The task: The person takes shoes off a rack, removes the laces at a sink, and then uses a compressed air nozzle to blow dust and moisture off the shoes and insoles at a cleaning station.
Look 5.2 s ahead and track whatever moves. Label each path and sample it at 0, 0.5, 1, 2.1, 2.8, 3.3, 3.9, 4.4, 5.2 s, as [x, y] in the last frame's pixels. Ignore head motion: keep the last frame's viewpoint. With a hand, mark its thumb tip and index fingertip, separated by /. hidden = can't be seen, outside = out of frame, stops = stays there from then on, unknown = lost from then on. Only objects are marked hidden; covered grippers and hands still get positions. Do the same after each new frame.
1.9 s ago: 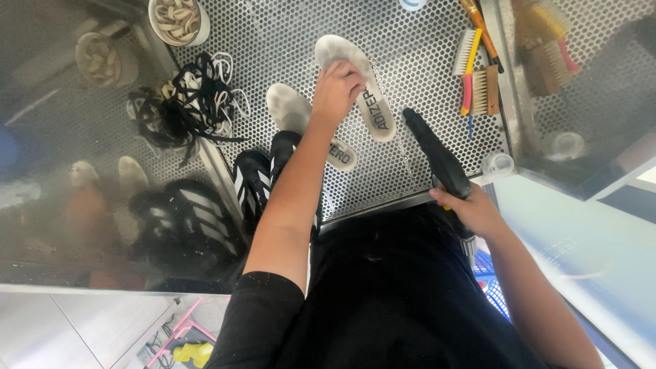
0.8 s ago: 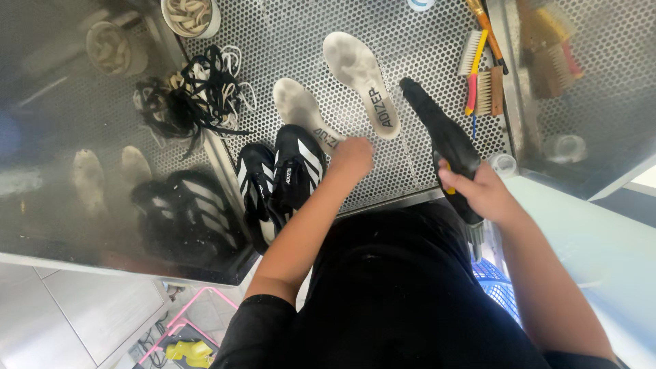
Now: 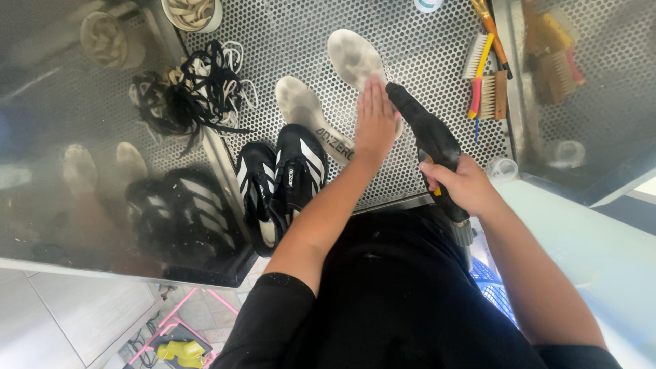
black spray gun nozzle: [436, 138] [434, 134] [432, 132] [430, 112] [420, 94] [419, 95] [424, 104] [418, 95] [414, 94]
white Adizero insole: [369, 80] [372, 77] [372, 81] [374, 81] [377, 77] [375, 76] [376, 76] [379, 75] [378, 67]
left hand: [399, 112]/[380, 84] [401, 116]/[388, 93] [404, 117]/[388, 93] [407, 115]/[391, 90] [403, 114]/[395, 87] [403, 115]/[395, 89] [411, 114]/[399, 91] [403, 111]/[399, 86] [407, 110]/[397, 82]
right hand: [424, 166]/[425, 171] [423, 165]/[425, 168] [422, 161]/[424, 164] [421, 139]/[422, 145] [411, 123]/[416, 133] [413, 126]/[418, 135] [417, 132]/[424, 142] [413, 126]/[419, 136] [409, 127]/[414, 134]

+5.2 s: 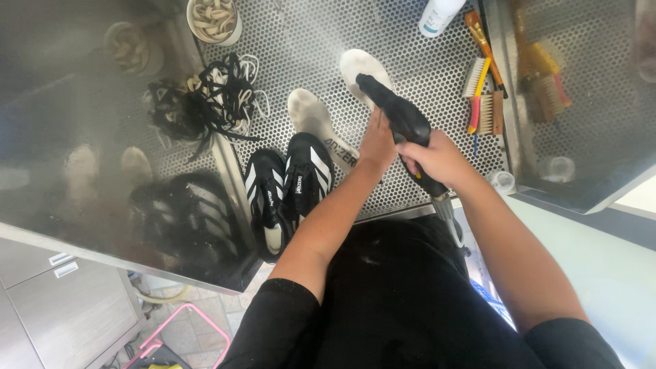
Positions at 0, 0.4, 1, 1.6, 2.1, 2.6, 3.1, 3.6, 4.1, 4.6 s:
black spray gun nozzle: [408, 120] [445, 167] [468, 189] [456, 187] [453, 175] [457, 163] [451, 171] [442, 158] [438, 157] [435, 156]
white Adizero insole: [371, 94] [378, 103] [377, 105] [374, 108] [373, 106] [385, 107] [375, 102] [368, 98] stops
left hand: [392, 137]/[386, 111] [383, 110]/[389, 102] [372, 128]/[368, 113] [391, 172]/[393, 146] [395, 167]/[395, 142] [408, 179]/[405, 148] [365, 116]/[369, 88] [373, 136]/[362, 84] [377, 137]/[361, 85] [377, 138]/[356, 80]
right hand: [400, 147]/[403, 154] [435, 195]/[434, 193] [456, 220]/[458, 223] [444, 210]/[453, 223] [445, 204]/[453, 214] [449, 192]/[450, 191] [444, 201]/[450, 204] [436, 185]/[442, 189] [431, 183]/[436, 188] [429, 182]/[434, 187]

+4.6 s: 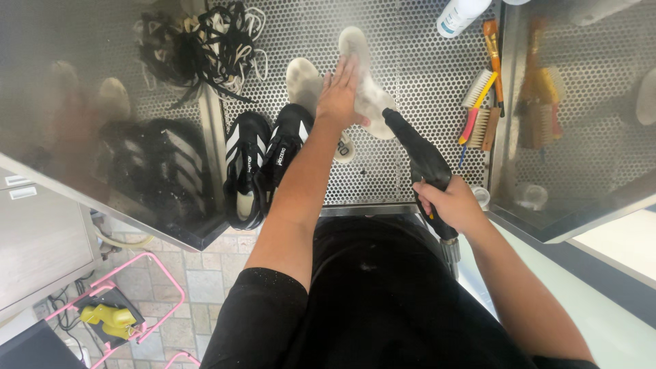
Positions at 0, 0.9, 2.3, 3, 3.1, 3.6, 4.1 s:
black spray gun nozzle: [427, 161] [420, 168] [399, 167] [400, 161] [400, 161] [398, 156] [397, 150]
white Adizero insole: [365, 85] [368, 87] [361, 109] stops
left hand: [365, 126]/[357, 59] [369, 131]/[359, 62] [376, 159]/[372, 135] [377, 160]/[377, 137] [377, 159]/[378, 136] [367, 160]/[380, 137] [364, 162]/[379, 137]
right hand: [417, 185]/[420, 191] [410, 190]/[417, 202] [388, 191]/[389, 196] [389, 185]/[391, 189] [389, 183]/[391, 189] [387, 179]/[388, 184] [385, 174]/[388, 178]

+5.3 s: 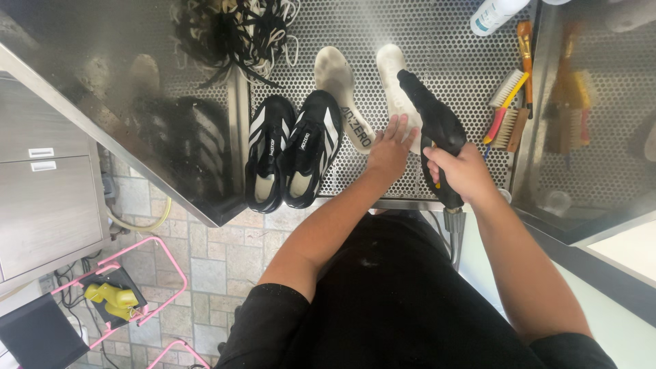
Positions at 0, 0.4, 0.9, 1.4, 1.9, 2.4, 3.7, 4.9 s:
black spray gun nozzle: [441, 123] [437, 134] [434, 136] [442, 138] [444, 129] [440, 122] [431, 134] [457, 164]
white Adizero insole: [398, 98] [396, 100] [396, 100] [398, 98] [399, 100] [398, 100] [394, 103] [374, 64]
left hand: [398, 153]/[415, 127] [401, 156]/[415, 128] [401, 156]/[413, 130] [398, 155]/[415, 127] [397, 155]/[415, 129] [397, 156]/[414, 128] [396, 158]/[410, 128] [377, 105]/[356, 74]
right hand: [427, 151]/[430, 155] [425, 158]/[429, 165] [422, 160]/[426, 165] [428, 163]/[430, 168] [430, 155]/[433, 160] [426, 148]/[428, 153] [420, 156]/[423, 162] [445, 191]/[445, 194]

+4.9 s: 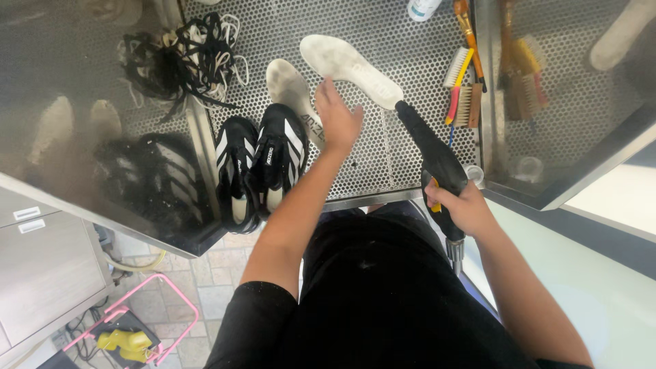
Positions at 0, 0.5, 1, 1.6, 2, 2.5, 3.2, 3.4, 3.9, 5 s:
black spray gun nozzle: [441, 162] [435, 150] [425, 140] [415, 128] [412, 121] [395, 113] [386, 95] [386, 87] [390, 92] [380, 93]
white Adizero insole: [354, 70] [362, 74] [360, 78] [361, 79] [362, 80] [360, 78] [362, 75] [363, 76] [367, 80] [371, 74]
left hand: [361, 109]/[336, 81] [393, 155]/[393, 118] [391, 165]/[391, 118] [389, 168]/[394, 120] [390, 170]/[396, 121] [387, 164]/[397, 126] [389, 168]/[398, 136] stops
right hand: [430, 190]/[432, 192] [424, 179]/[428, 184] [415, 166]/[419, 174] [406, 155]/[407, 160] [405, 148]/[408, 155] [388, 140]/[391, 149] [378, 120]/[382, 128] [378, 112]/[382, 121] [380, 117]/[385, 125] [373, 118]/[379, 124]

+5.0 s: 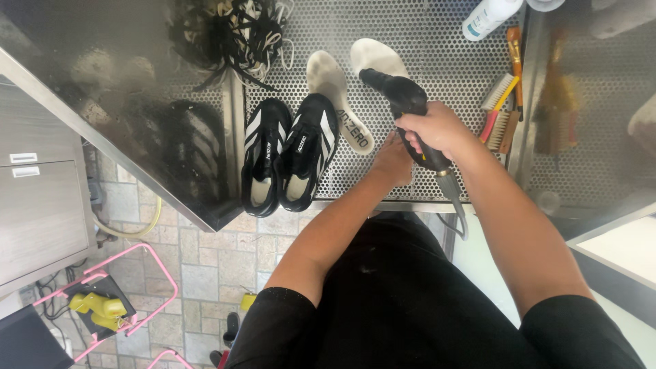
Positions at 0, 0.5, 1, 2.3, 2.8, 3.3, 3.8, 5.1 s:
black spray gun nozzle: [407, 99] [459, 135] [461, 185] [456, 170] [460, 165] stops
white Adizero insole: [388, 82] [388, 100] [385, 89] [378, 96] [384, 114] [384, 114] [359, 100] [349, 108]
white Adizero insole: [337, 101] [337, 101] [337, 101] [337, 101] [331, 91] [375, 52] [397, 42] [396, 74]
left hand: [407, 173]/[417, 145] [394, 178]/[404, 151] [368, 130]/[367, 121] [388, 137]/[381, 120] [355, 135]/[341, 126] [382, 87]/[374, 81] [392, 111]/[372, 84] [410, 162]/[412, 120]
right hand: [400, 123]/[404, 129] [446, 162]/[445, 165] [454, 214]/[456, 215] [448, 198]/[453, 201] [450, 195]/[452, 195] [453, 192]/[455, 191] [454, 194]/[456, 193] [449, 184]/[453, 190]

